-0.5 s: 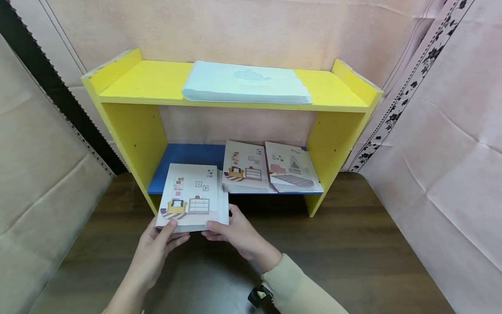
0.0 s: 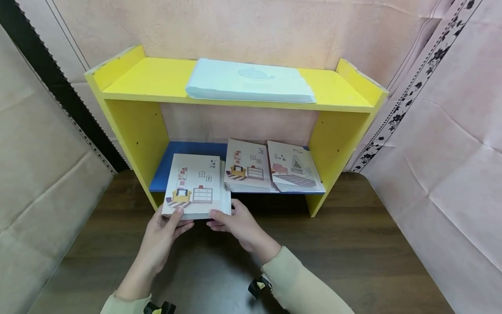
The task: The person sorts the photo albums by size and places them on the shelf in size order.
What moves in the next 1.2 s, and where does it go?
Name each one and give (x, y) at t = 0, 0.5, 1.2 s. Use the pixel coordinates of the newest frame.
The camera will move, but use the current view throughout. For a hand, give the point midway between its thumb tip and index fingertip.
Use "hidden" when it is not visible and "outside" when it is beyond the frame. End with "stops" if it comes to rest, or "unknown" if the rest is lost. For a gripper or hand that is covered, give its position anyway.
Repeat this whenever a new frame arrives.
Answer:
stack of small white illustrated photo albums: (195, 185) (198, 174) (198, 166)
left hand: (178, 203) (180, 191) (182, 183)
right hand: (212, 207) (213, 200) (216, 194)

